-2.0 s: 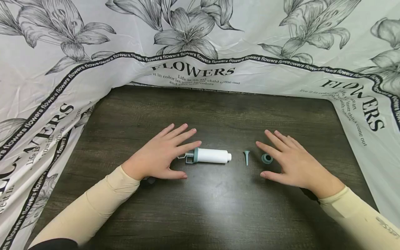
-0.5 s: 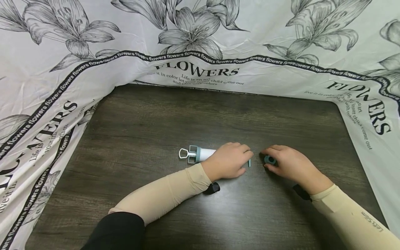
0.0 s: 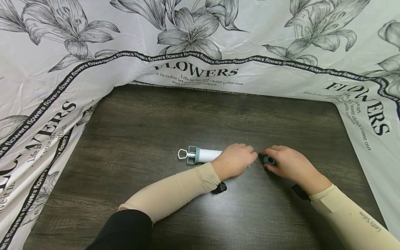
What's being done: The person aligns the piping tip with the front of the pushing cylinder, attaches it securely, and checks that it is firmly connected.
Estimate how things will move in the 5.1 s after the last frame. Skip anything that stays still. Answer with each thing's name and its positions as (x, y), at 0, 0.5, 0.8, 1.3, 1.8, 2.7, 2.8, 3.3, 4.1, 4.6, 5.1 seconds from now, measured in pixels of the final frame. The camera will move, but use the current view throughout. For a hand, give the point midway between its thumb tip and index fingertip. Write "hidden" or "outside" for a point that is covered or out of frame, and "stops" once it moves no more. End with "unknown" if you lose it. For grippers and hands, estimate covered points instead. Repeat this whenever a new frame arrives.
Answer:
slender teal piping tip: (249, 165) (251, 165) (254, 164) (255, 163) (256, 158) (259, 157) (260, 157) (270, 159) (273, 159) stops
left hand: (247, 161) (248, 160) (249, 160) (248, 160) (247, 155) (253, 157) (254, 158) (260, 160) (263, 161) (262, 160) (240, 158)

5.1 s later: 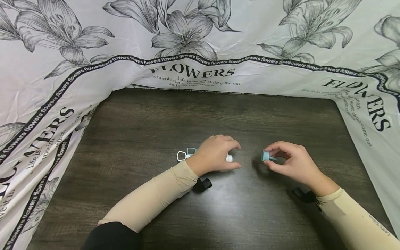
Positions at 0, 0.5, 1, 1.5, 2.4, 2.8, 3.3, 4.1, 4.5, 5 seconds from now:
white piping syringe cylinder with teal collar: (206, 157) (210, 159) (209, 159) (213, 155) (226, 156) (228, 156) stops
slender teal piping tip: (273, 159) (269, 159) (267, 159) (266, 159) (260, 159) stops
teal screw-on coupler ring: (266, 156) (263, 157) (260, 156) (259, 156) (254, 157) stops
left hand: (238, 158) (219, 162) (215, 162) (217, 158) (232, 159) (233, 159) stops
right hand: (264, 160) (262, 161) (261, 160) (258, 160) (252, 160) (251, 160) (252, 159) (253, 155) (251, 160) (252, 160)

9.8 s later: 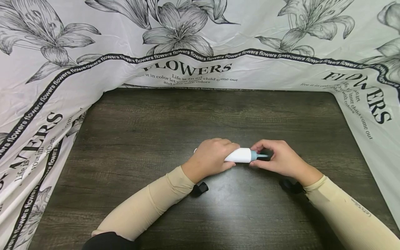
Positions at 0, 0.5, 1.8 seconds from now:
slender teal piping tip: (261, 156) (261, 155) (255, 161)
left hand: (236, 157) (235, 157) (230, 163)
right hand: (251, 160) (251, 158) (244, 165)

